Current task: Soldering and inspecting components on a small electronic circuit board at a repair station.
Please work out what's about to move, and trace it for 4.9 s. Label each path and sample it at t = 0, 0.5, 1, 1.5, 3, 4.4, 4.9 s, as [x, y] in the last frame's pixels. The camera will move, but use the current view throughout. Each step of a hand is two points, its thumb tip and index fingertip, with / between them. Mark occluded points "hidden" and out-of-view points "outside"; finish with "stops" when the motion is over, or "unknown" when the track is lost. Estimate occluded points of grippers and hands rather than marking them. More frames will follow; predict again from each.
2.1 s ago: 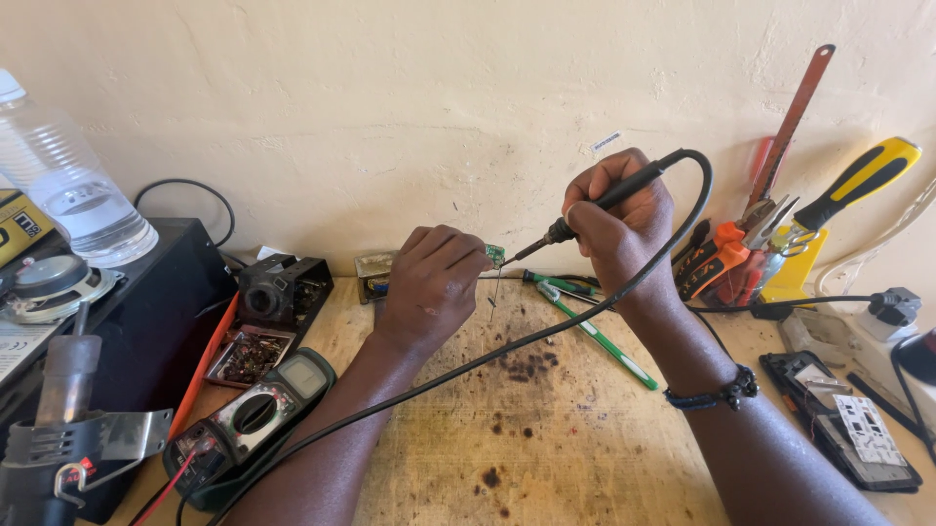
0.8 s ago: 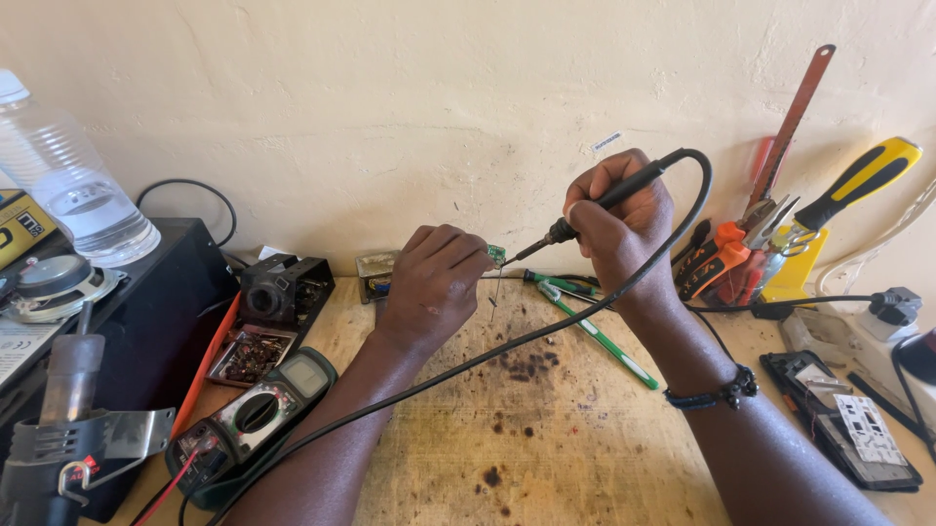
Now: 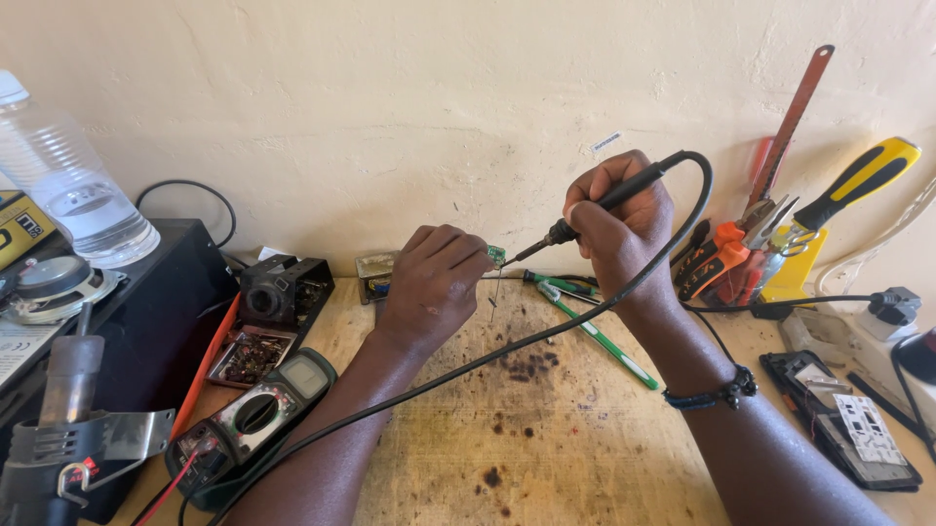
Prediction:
black soldering iron: [579, 221] [591, 216] [302, 244] [157, 365] [244, 341] stops
small green circuit board: [493, 257] [492, 257] [491, 259] [490, 258] [463, 258] [490, 272] [490, 274]
thin piece of wire: [496, 297] [495, 296] hidden hidden [494, 264] [506, 260] [507, 261]
left hand: [489, 258]/[487, 268] [489, 257]/[485, 267] [480, 252]/[478, 273] [483, 255]/[478, 275] [465, 253]/[471, 253] [508, 274]/[507, 246] [510, 275]/[509, 246]
right hand: [574, 212]/[591, 196] [582, 205]/[603, 196] [294, 242]/[300, 231] [194, 346]/[166, 335] [501, 277]/[487, 273] [514, 263]/[500, 251] [517, 264]/[502, 256]

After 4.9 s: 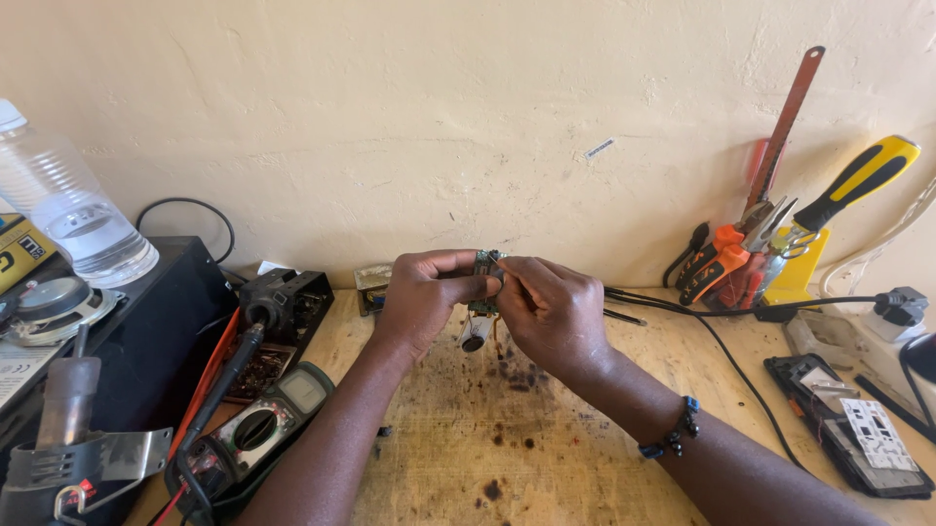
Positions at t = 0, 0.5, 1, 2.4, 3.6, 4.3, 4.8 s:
small green circuit board: [486, 282] [487, 281] [485, 277] [460, 264] [520, 389] [526, 400] [526, 400]
thin piece of wire: [502, 269] [503, 269] [506, 267] [521, 308] hidden [522, 325] [522, 331]
left hand: [505, 283]/[503, 254] [506, 281]/[502, 255] [504, 278]/[493, 255] [471, 265]/[468, 249] [536, 400]/[546, 374] [496, 291]/[490, 297] [516, 307]/[500, 320]
right hand: [512, 272]/[497, 264] [509, 270]/[494, 265] [514, 269]/[499, 261] [531, 268]/[524, 260] [507, 325]/[518, 325] [544, 269]/[535, 267] [545, 263]/[536, 262]

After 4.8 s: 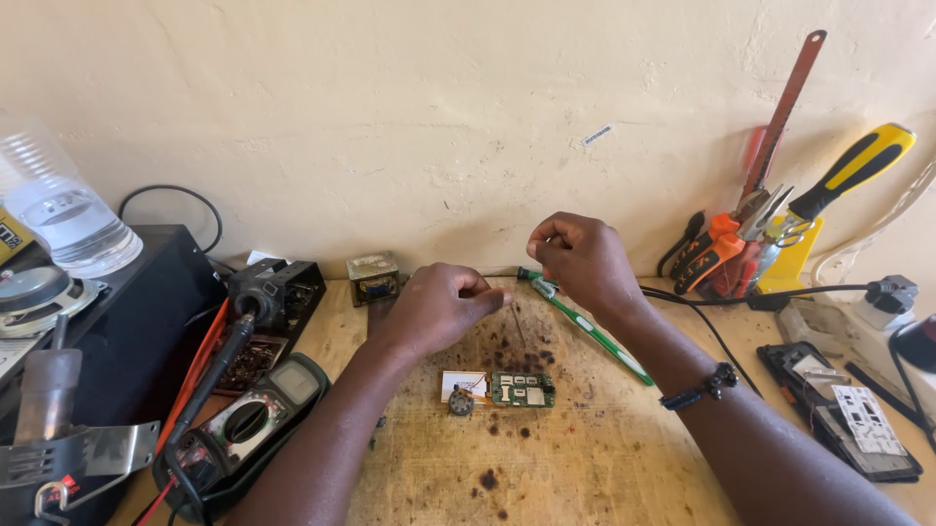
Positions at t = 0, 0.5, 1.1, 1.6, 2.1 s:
thin piece of wire: [516, 320] [513, 315] [504, 320] [495, 324] [488, 330]
left hand: [510, 296]/[494, 309] [514, 386]/[511, 362] [511, 388]/[505, 394] [511, 382]/[509, 373] [512, 373]/[498, 374]
right hand: [539, 252]/[530, 251] [522, 257]/[506, 254] [341, 280]/[327, 283] [434, 244]/[434, 251] [421, 241]/[413, 245]

